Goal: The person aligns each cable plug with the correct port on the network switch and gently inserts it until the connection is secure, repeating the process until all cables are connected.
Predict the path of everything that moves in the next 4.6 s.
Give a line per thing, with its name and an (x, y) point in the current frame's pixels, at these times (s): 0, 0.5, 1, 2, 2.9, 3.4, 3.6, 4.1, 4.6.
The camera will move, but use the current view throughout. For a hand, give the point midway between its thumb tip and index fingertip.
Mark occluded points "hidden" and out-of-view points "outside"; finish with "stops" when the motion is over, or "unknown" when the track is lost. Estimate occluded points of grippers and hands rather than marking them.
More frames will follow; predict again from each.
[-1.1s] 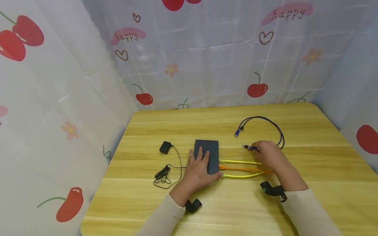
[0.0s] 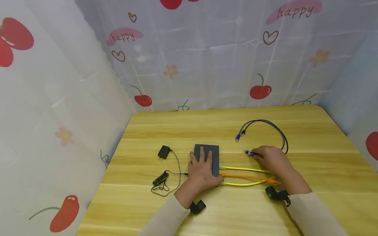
blue network cable: (276, 127) (268, 127) (259, 130) (252, 129) (252, 131) stops
right hand: (254, 154) (250, 152) (237, 156) (225, 161) (224, 163) (223, 163) (223, 163) (236, 152) (247, 156)

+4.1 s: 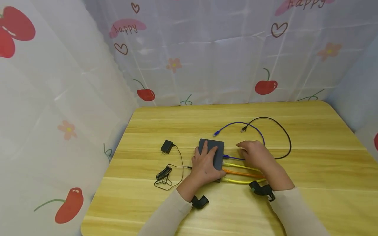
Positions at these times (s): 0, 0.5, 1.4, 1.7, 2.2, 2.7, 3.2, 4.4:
black network cable: (286, 130) (285, 131) (277, 129) (270, 128) (263, 127) (263, 127) (262, 127) (259, 125)
right hand: (240, 149) (251, 153) (246, 150) (240, 150) (231, 153) (230, 152) (229, 150) (228, 149)

